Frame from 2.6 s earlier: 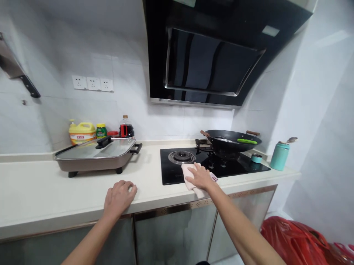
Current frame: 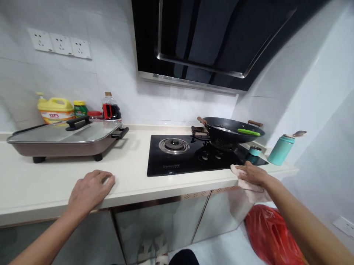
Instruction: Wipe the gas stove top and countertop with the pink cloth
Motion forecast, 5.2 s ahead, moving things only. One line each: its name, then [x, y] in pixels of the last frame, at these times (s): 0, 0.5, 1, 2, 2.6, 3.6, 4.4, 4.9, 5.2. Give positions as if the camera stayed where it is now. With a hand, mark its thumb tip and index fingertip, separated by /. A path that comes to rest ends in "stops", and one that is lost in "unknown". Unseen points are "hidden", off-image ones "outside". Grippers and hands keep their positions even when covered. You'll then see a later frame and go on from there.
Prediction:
pink cloth: [249, 183] [263, 178] [253, 177] [219, 176] [196, 177] [189, 173] [133, 198] [168, 171] [180, 170]
right hand: [239, 176]/[235, 167] [245, 172]/[245, 174] [241, 167]/[240, 166] [197, 173]/[200, 172] [173, 174]/[174, 176] [187, 160]/[187, 156] [127, 187]/[124, 183] [173, 160]/[172, 159] [194, 160]/[192, 157]

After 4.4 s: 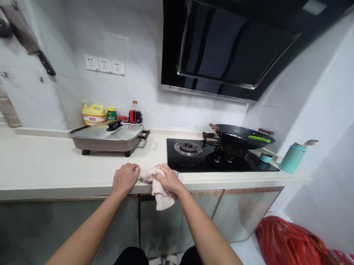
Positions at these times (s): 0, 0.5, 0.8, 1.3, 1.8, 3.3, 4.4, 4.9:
pink cloth: [160, 185] [185, 168] [195, 168] [183, 168] [226, 176] [195, 162] [243, 182] [259, 182]
right hand: [155, 177]/[152, 173] [190, 158]/[189, 158] [208, 160]/[206, 158] [176, 168]/[179, 163] [225, 169]/[222, 165] [183, 161]/[186, 157] [240, 175]/[235, 169] [241, 170]/[242, 172]

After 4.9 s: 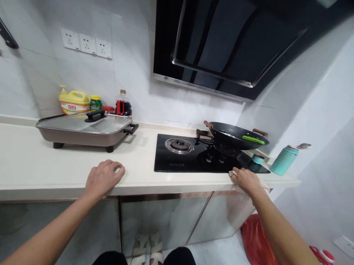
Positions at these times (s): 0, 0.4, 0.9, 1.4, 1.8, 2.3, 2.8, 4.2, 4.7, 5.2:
pink cloth: [250, 185] [202, 184] [153, 187] [156, 176] [180, 173] [173, 179] [162, 163] [196, 169] [150, 175] [198, 180]
right hand: [232, 172]/[234, 173] [190, 177]/[191, 174] [143, 178]/[145, 173] [160, 158]/[158, 152] [187, 163]/[184, 160] [170, 181]/[171, 166] [158, 157]/[161, 148] [187, 158]/[191, 153] [142, 172]/[140, 164] [201, 176]/[199, 173]

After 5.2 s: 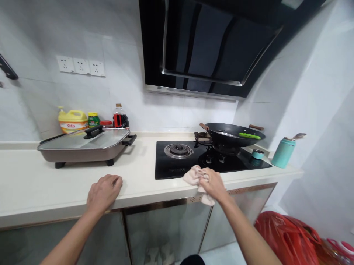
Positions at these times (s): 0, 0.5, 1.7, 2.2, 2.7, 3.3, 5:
pink cloth: [199, 183] [251, 177] [147, 192] [154, 194] [155, 194] [154, 161] [143, 175]
left hand: [119, 179]/[120, 183] [120, 178]/[120, 183] [124, 179]/[125, 171] [153, 197]/[149, 179] [165, 186]/[156, 177] [157, 156]/[155, 152] [137, 164]/[135, 160]
right hand: [202, 178]/[200, 176] [248, 173]/[254, 169] [136, 187]/[141, 177] [185, 169]/[184, 167] [196, 174]/[197, 169] [198, 180]/[199, 172] [200, 176]/[198, 171]

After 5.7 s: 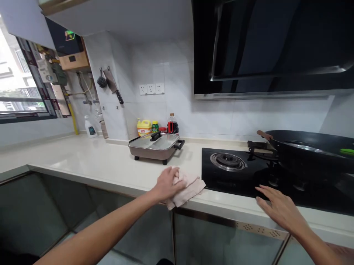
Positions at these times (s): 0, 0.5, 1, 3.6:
pink cloth: [185, 188] [186, 168] [203, 151] [190, 160]
left hand: [183, 186]/[179, 172] [194, 171]/[187, 161] [208, 143]/[202, 145] [196, 157]/[190, 153]

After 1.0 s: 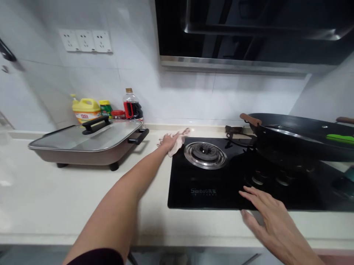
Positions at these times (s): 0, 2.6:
pink cloth: [175, 142] [157, 157]
left hand: [180, 133]/[173, 135] [164, 154]/[156, 147]

